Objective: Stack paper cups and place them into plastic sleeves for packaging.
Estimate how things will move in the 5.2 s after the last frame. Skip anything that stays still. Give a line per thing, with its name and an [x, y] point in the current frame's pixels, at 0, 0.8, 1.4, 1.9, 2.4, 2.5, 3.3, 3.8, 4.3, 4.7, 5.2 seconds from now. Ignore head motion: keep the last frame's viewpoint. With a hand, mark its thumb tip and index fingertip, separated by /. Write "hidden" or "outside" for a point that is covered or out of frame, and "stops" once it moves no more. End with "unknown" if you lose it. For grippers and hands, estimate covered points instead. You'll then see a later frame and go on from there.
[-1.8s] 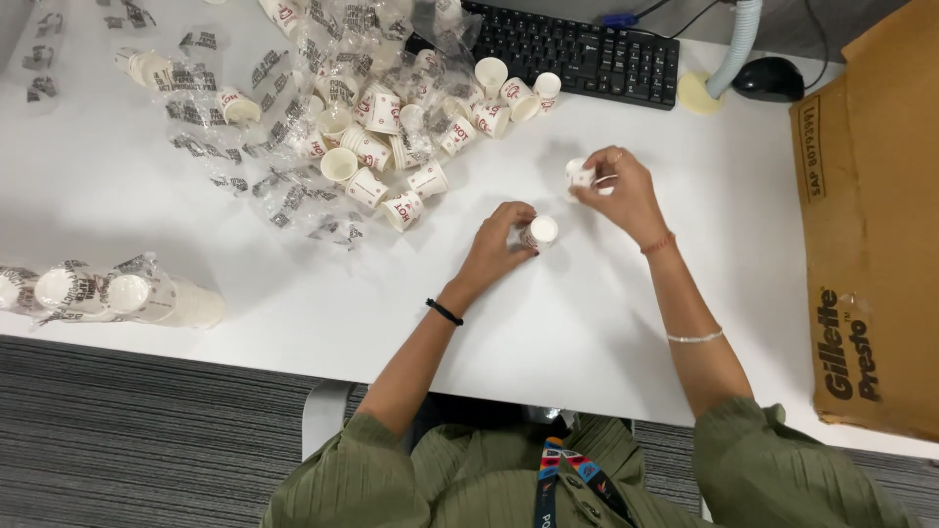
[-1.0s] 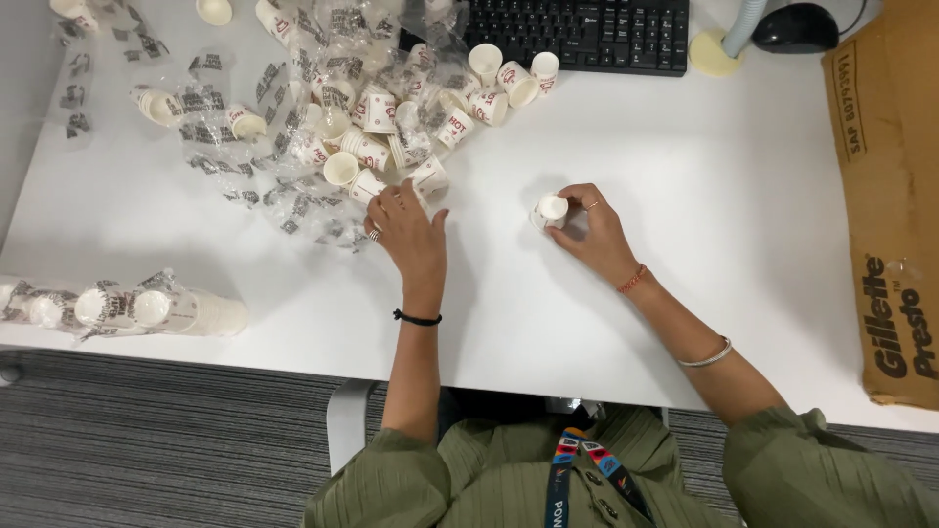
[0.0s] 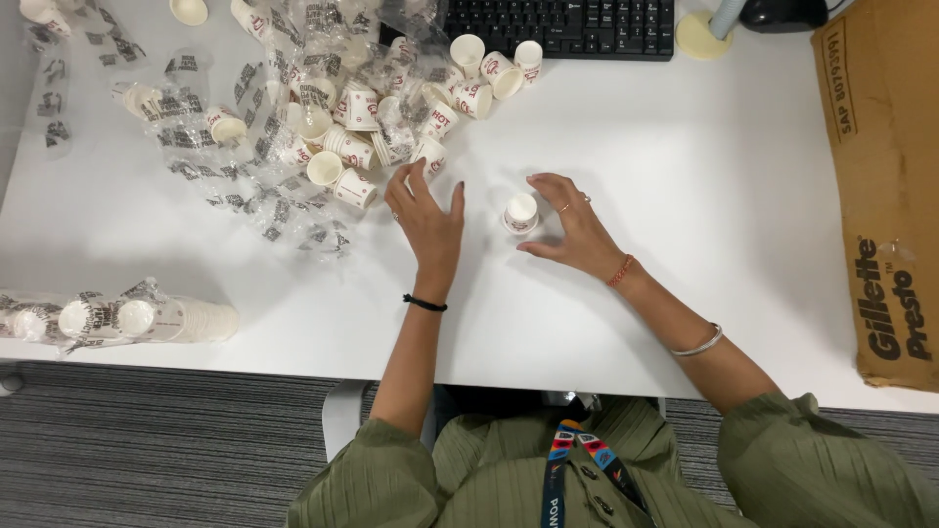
white paper cup with red print: [428, 154] [474, 164] [478, 147] [497, 179] [515, 204] [513, 203] hidden hidden hidden hidden hidden
white paper cup with red print: [354, 189] [354, 189] [354, 189] [354, 189] [354, 189] [354, 189] [354, 189] [354, 189] [354, 189] [410, 203] [496, 224]
short bunch of nested paper cups: [349, 147] [349, 147] [349, 147] [349, 147] [349, 147] [349, 147] [377, 98] [440, 141] [459, 147] [441, 140] [447, 142]
white paper cup with red print: hidden hidden hidden hidden hidden hidden hidden hidden [537, 184] [516, 206] hidden
left hand: [467, 183]/[427, 159] [462, 160]/[454, 151] [465, 167]/[472, 164] [477, 180]/[484, 144] [394, 155]/[392, 165] [374, 160]/[356, 152] [391, 152]/[369, 141] [417, 163]/[406, 149] [448, 165]/[428, 167] [427, 157]/[409, 163] [432, 161]/[416, 166]
right hand: [522, 250]/[529, 181] [535, 216]/[543, 183] [523, 190]/[550, 140] [500, 214]/[514, 148] [521, 227]/[517, 190] [518, 226]/[517, 190] [519, 201]/[524, 163] [503, 200]/[506, 154] [531, 203]/[538, 173] [452, 401]/[435, 359] [474, 239]/[468, 215]

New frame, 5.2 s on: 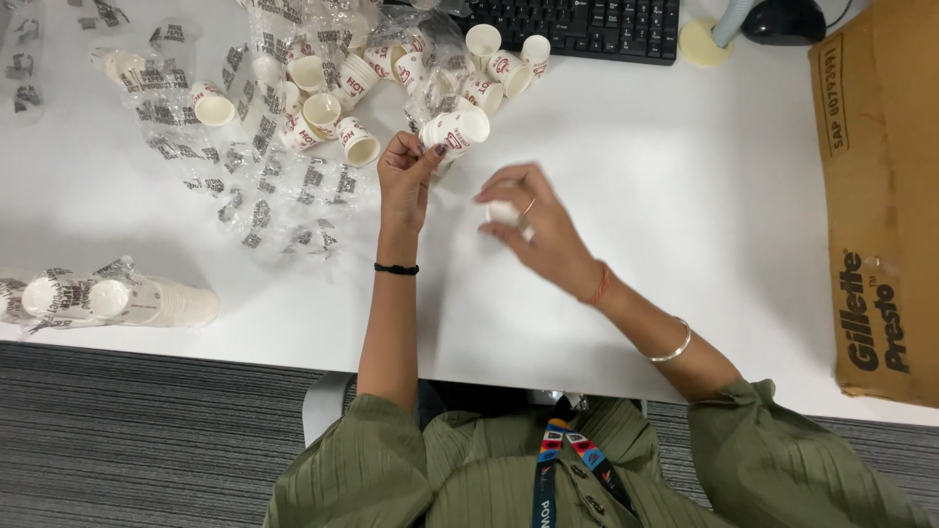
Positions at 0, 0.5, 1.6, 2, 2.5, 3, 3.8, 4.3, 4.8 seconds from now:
white paper cup with red print: [503, 217] [523, 196] hidden hidden hidden hidden hidden hidden hidden
short bunch of nested paper cups: [455, 129] [476, 139] [501, 159] [483, 141] [487, 162] [468, 144] [528, 194] hidden hidden
white paper cup with red print: hidden hidden [516, 164] [540, 168] hidden hidden hidden hidden hidden
white paper cup with red print: hidden hidden hidden hidden [517, 165] [538, 186] hidden hidden hidden
short bunch of nested paper cups: [423, 146] [423, 146] [423, 146] [423, 146] [423, 146] [423, 146] [423, 146] [452, 146] [495, 140]
left hand: [438, 148]/[420, 152] [459, 155]/[440, 156] [489, 180]/[478, 171] [468, 163]/[457, 153] [491, 180]/[476, 163] [486, 170]/[468, 121] [489, 167]/[479, 144] [443, 156]/[431, 131] [467, 160]/[457, 141]
right hand: [482, 231]/[478, 206] [504, 205]/[507, 139] [512, 187]/[530, 146] [555, 183]/[557, 165] [516, 190]/[529, 138] [535, 202]/[543, 125] [596, 143]/[649, 61] [533, 223]/[529, 134] [516, 198]/[524, 136]

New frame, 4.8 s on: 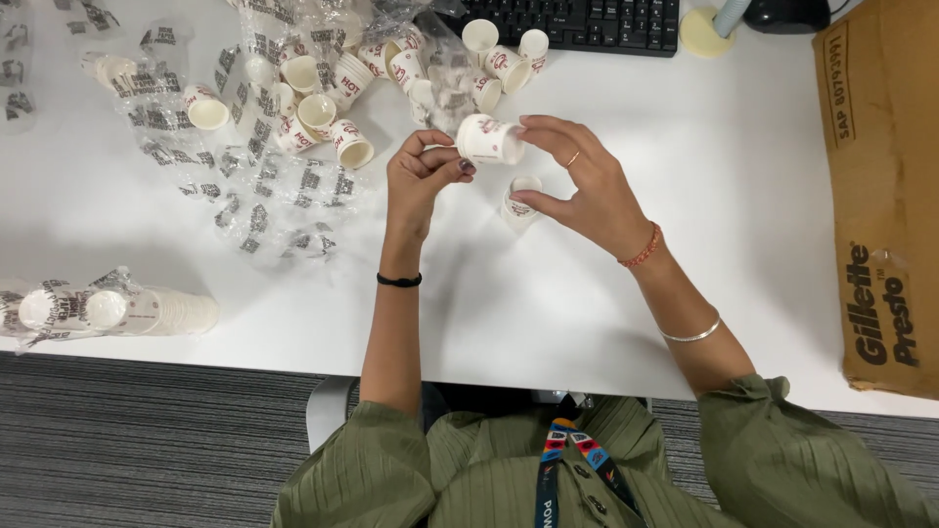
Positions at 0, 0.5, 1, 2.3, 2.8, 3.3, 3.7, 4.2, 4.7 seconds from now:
short bunch of nested paper cups: [489, 139] [465, 128] [486, 153] [533, 164] [520, 188] hidden hidden hidden hidden
white paper cup with red print: hidden [539, 175] [520, 195] hidden hidden hidden hidden hidden hidden
white paper cup with red print: [399, 184] [399, 184] [399, 184] hidden [412, 168] [537, 183] [524, 176] hidden hidden
white paper cup with red print: [503, 65] [503, 65] [503, 65] [503, 65] [503, 65] [503, 65] [530, 81] [497, 147] [466, 144]
white paper cup with red print: hidden hidden hidden hidden hidden hidden hidden [521, 153] [555, 92]
left hand: [462, 159]/[451, 140] [441, 149]/[419, 145] [488, 176]/[463, 172] [484, 200]/[466, 170] [430, 190]/[418, 150] [552, 211]/[536, 159] [525, 200]/[504, 124] [498, 168]/[488, 128] [466, 156]/[450, 108]
right hand: [511, 198]/[518, 135] [540, 194]/[551, 168] [523, 184]/[532, 151] [530, 182]/[539, 142] [542, 178]/[545, 143] [553, 128]/[543, 111] [541, 90]/[535, 74] [540, 126]/[538, 123] [587, 91]/[598, 90]

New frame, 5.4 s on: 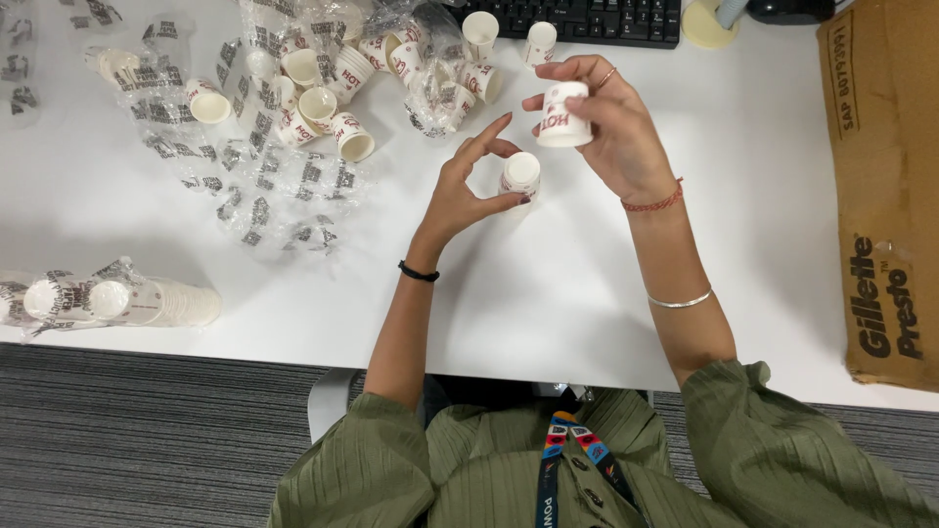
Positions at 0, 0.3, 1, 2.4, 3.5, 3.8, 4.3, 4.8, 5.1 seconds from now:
white paper cup with red print: [563, 114] [523, 154] [514, 173] hidden hidden hidden hidden hidden hidden
short bunch of nested paper cups: [352, 136] [352, 136] [349, 136] [457, 170] [477, 174] [524, 158] [512, 154] [505, 169] hidden
white paper cup with red print: hidden hidden hidden [294, 136] [294, 136] [294, 136] [291, 147] [369, 125] [362, 126]
left hand: [527, 206]/[510, 117] [527, 205]/[506, 120] [339, 151]/[320, 106] [445, 159]/[442, 147] [472, 164]/[466, 137] [350, 136]/[322, 123] [337, 151]/[287, 145] [349, 135]/[339, 126] [400, 153]/[358, 117]
right hand: [573, 101]/[558, 68] [513, 169]/[530, 152] [539, 139]/[552, 132] [502, 198]/[495, 138] [487, 192]/[489, 147] [527, 171]/[530, 137] [516, 174]/[514, 148] [522, 147]/[525, 133] [522, 144]/[525, 131]

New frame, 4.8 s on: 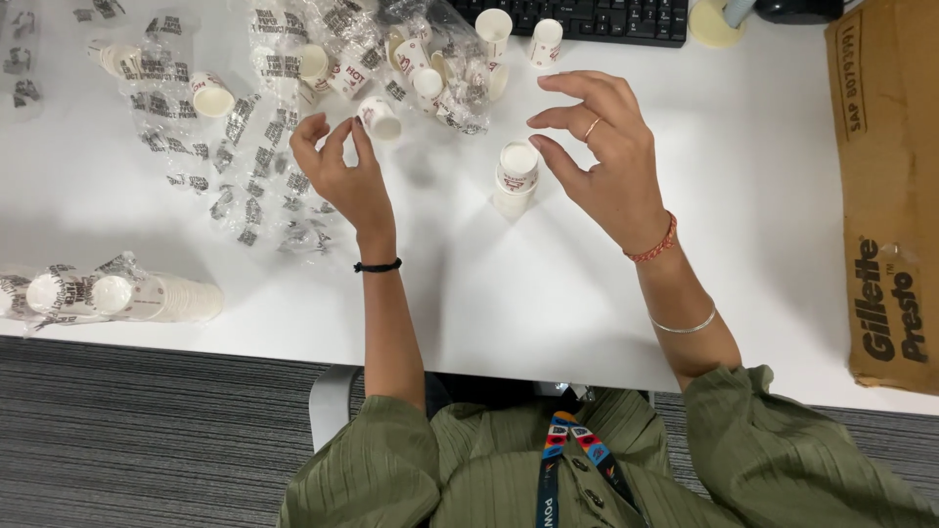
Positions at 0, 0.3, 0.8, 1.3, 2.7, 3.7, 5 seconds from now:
white paper cup with red print: [379, 117] [370, 118] [404, 103] [532, 139] hidden hidden hidden
clear printed plastic sleeve: hidden hidden hidden hidden [602, 171] [584, 208] [580, 217]
left hand: [356, 127]/[346, 118] [407, 147]/[365, 110] [413, 127]/[382, 114] [429, 94]/[429, 69] [542, 203]/[557, 199] [510, 167]/[514, 157] [508, 202]/[506, 185]
right hand: [533, 142]/[537, 128] [534, 138]/[537, 125] [522, 145]/[525, 128] [526, 164]/[540, 131] [665, 142]/[671, 91] [572, 162]/[569, 147] [553, 200]/[555, 194]

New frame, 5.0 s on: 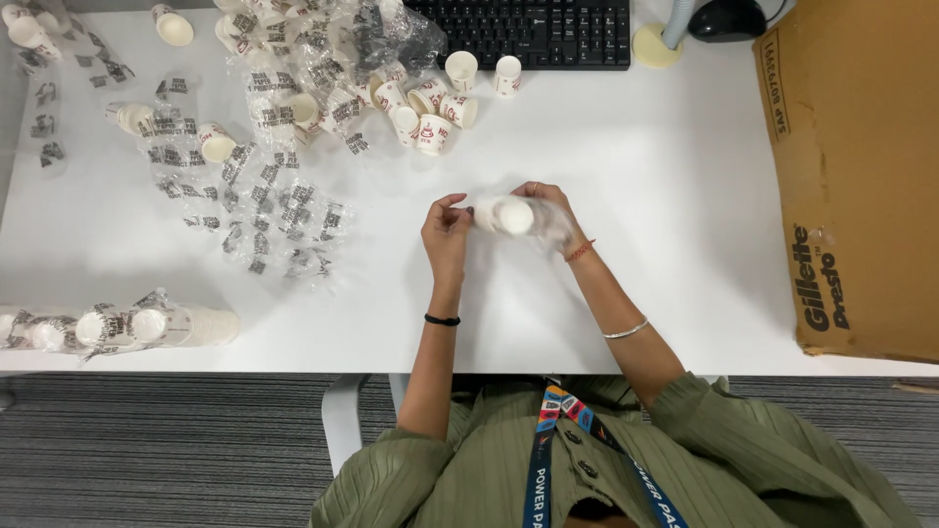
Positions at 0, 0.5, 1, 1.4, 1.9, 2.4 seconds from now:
stack of paper cups: [503, 216] [549, 270] [579, 274] [574, 239] [558, 253] [554, 281]
clear printed plastic sleeve: [534, 220] [557, 281] [580, 272] [578, 232] [565, 242] [555, 286]
left hand: [469, 212]/[466, 198] [511, 228]/[507, 212] [546, 237]/[556, 197] [573, 295]/[525, 194] [576, 280]/[555, 212] [580, 290]/[567, 249]
right hand: [510, 207]/[511, 202] [563, 211]/[568, 214] [598, 247]/[602, 251] [611, 216]/[611, 221] [595, 259]/[599, 244] [571, 262]/[584, 245]

